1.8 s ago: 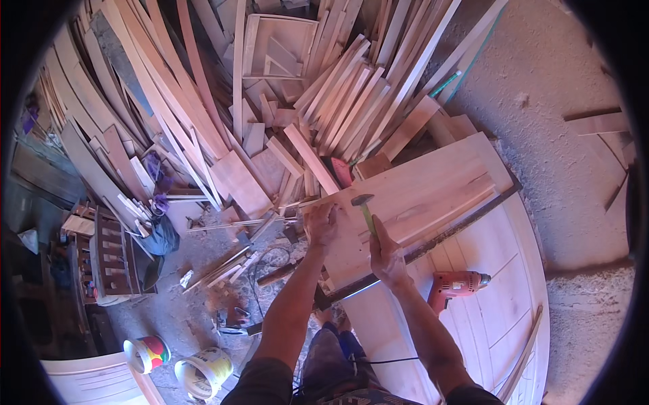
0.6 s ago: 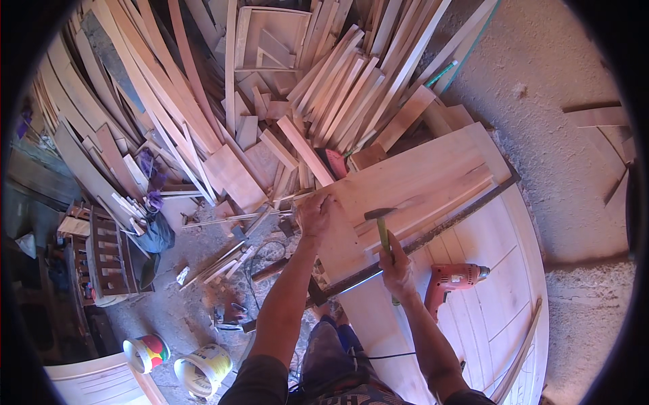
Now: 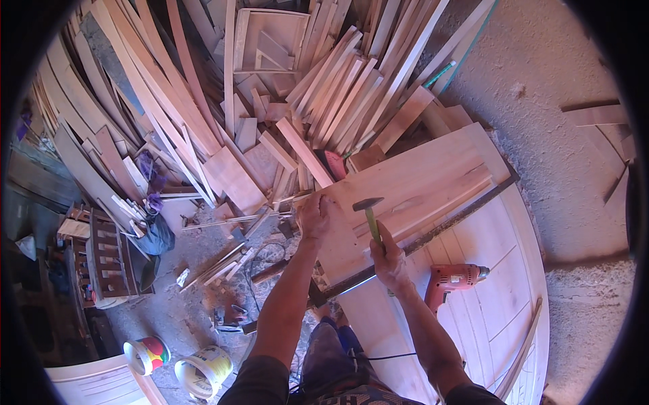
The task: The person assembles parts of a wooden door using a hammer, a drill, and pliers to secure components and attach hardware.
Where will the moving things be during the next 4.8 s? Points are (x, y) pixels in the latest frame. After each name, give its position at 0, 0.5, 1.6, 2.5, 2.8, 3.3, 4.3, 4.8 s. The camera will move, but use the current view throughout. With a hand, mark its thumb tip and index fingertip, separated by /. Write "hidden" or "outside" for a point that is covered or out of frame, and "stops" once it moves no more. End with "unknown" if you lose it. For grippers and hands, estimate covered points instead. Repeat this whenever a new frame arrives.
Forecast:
green-handled hammer: (373, 225) (383, 237) (385, 244) (363, 220) (352, 208) (345, 202) (352, 205) (349, 206)
left hand: (325, 197)/(323, 195) (323, 198)/(321, 195) (324, 197)/(323, 195) (332, 203)/(331, 200) (335, 206)/(335, 202) (332, 202)/(332, 198) (338, 205)/(338, 200) (333, 203)/(332, 197)
right hand: (376, 242)/(380, 222) (382, 252)/(387, 234) (382, 259)/(388, 242) (369, 242)/(373, 218) (360, 235)/(359, 207) (359, 224)/(356, 196) (358, 230)/(358, 204) (356, 232)/(354, 207)

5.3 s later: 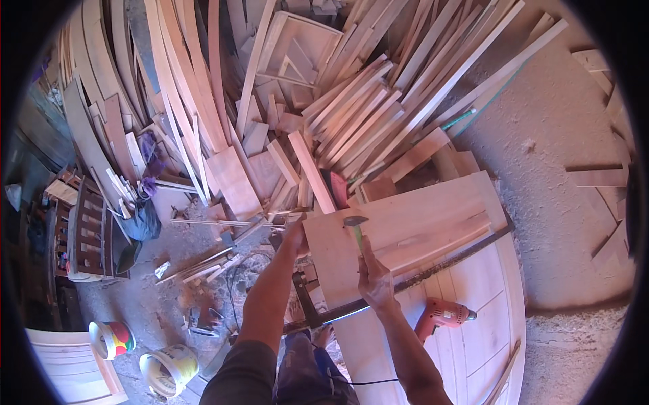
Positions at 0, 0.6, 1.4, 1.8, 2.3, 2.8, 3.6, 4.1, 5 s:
green-handled hammer: (359, 237) (356, 245) (360, 247) (362, 250) (379, 236) (382, 227) (328, 368) (287, 350) (285, 302)
left hand: (306, 212)/(322, 220) (325, 229)/(336, 237) (302, 211)/(321, 229) (304, 214)/(333, 235) (313, 219)/(332, 232) (263, 229)/(266, 227) (287, 395)/(289, 387) (273, 398)/(272, 392) (237, 369)/(230, 362)
right hand: (362, 261)/(366, 238) (359, 267)/(362, 242) (358, 267)/(365, 244) (354, 271)/(361, 245) (370, 248)/(382, 232) (371, 234)/(382, 222) (327, 390)/(330, 370) (280, 356)/(282, 358) (318, 273)/(320, 271)

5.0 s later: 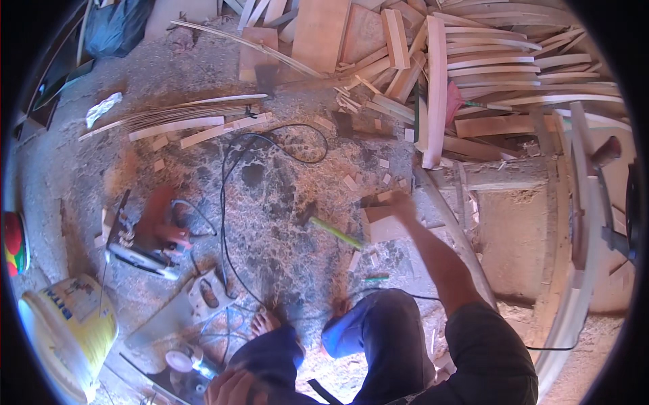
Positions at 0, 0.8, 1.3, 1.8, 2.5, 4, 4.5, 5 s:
red corded drill: (587, 275) (587, 275) (587, 275) (587, 275) (587, 274) (575, 285) stops
metal drill bit: hidden hidden hidden hidden (557, 335) (557, 335) (547, 336) (568, 328)
left hand: (270, 389)/(249, 369) (263, 337)/(253, 320) (276, 378)/(270, 369) outside (580, 295)/(584, 277) (569, 297)/(570, 284) (573, 303)/(572, 292) (571, 303)/(571, 292)
right hand: (391, 198)/(391, 197) (408, 192)/(411, 192) (365, 247)/(374, 242) (567, 376)/(566, 370) (553, 337)/(548, 332) (557, 339)/(554, 335) (540, 352)/(542, 346) (573, 324)/(568, 321)

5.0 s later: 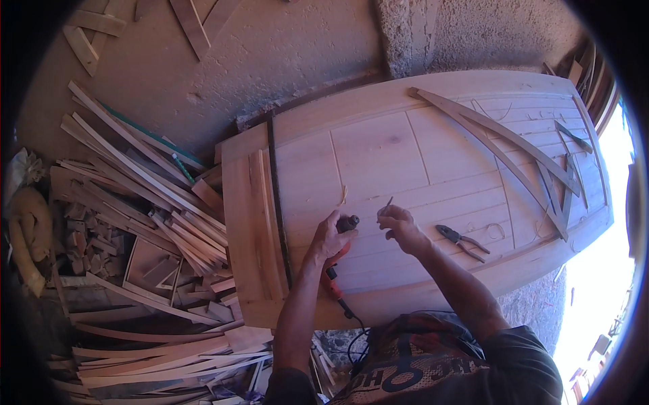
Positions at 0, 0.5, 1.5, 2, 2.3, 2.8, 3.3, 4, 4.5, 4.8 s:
red corded drill: (339, 240) (327, 247) (295, 266) (300, 295) (323, 347) outside outside hidden hidden (560, 386)
metal drill bit: (387, 206) (338, 222) (293, 255) (272, 270) (282, 326) outside outside hidden hidden (555, 401)
left hand: (356, 234)/(346, 219) (340, 238)/(331, 225) (290, 258)/(274, 253) (289, 288)/(273, 279) (312, 342)/(292, 336) outside outside unknown
right hand: (379, 219)/(378, 217) (336, 232)/(333, 212) (305, 279)/(288, 246) (314, 311)/(299, 278) (338, 356)/(313, 331) (405, 404)/(373, 404) outside (537, 360)/(530, 368) (477, 331)/(470, 328) (496, 332)/(493, 329)

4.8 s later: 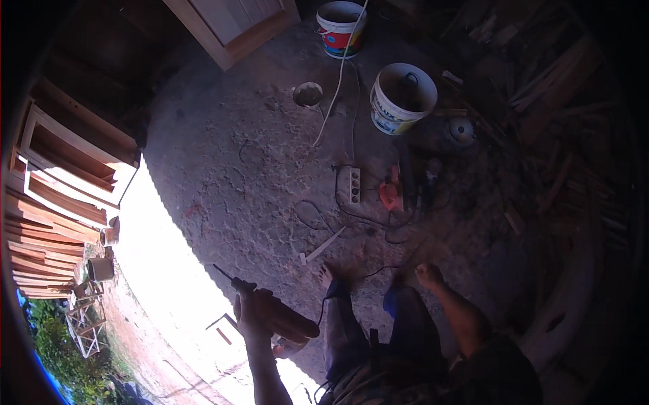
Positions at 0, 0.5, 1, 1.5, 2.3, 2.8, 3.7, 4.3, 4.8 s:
red corded drill: (277, 316) (282, 298) (305, 288) (306, 284) (311, 273) (312, 261) (316, 250) (333, 243) (340, 246)
metal drill bit: (222, 271) (248, 276) (280, 271) (281, 269) (289, 257) (293, 236) (305, 223) (329, 219) (341, 223)
left hand: (240, 293)/(255, 287) (267, 289)/(261, 280) (295, 282)/(295, 278) (298, 278)/(295, 274) (306, 267)/(302, 265) (307, 249)/(306, 249) (313, 239)/(313, 232) (334, 237)/(332, 224) (341, 241)/(339, 227)
right hand: (415, 272)/(419, 272) (352, 194)/(354, 190) (360, 188)/(361, 185) (357, 183)/(359, 181) (342, 184)/(346, 183) (369, 192)/(369, 192) (366, 198)/(368, 192) (347, 230)/(343, 230) (354, 236)/(350, 236)

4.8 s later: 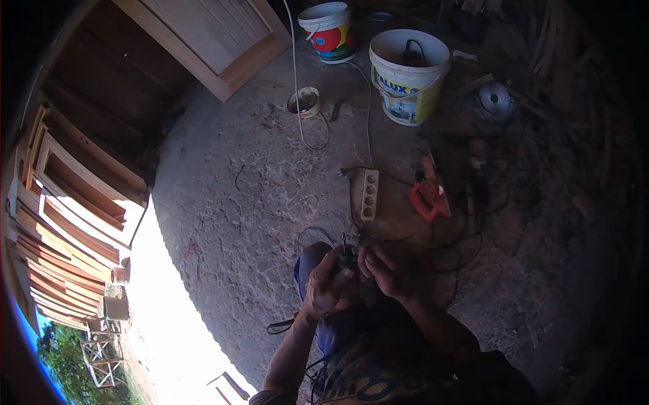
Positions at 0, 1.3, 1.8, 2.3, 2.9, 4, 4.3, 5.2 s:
red corded drill: (347, 281) (350, 276) (344, 277) (343, 280) (352, 289) (362, 274) (384, 257) (368, 242)
metal drill bit: (344, 240) hidden (354, 229) (354, 238) (392, 256) (365, 235) (388, 229) (367, 213)
left hand: (348, 272)/(343, 248) (362, 255)/(365, 241) (354, 259)/(357, 241) (355, 265)/(355, 244) (379, 275)/(378, 252) (384, 272)/(370, 255) (395, 259)/(384, 245) (379, 237)/(376, 229)
right hand: (366, 257)/(361, 259) (372, 238)/(370, 235) (365, 250)/(366, 251) (369, 247)/(368, 250) (397, 254)/(392, 263) (368, 256)/(365, 266) (409, 253)/(406, 264) unknown

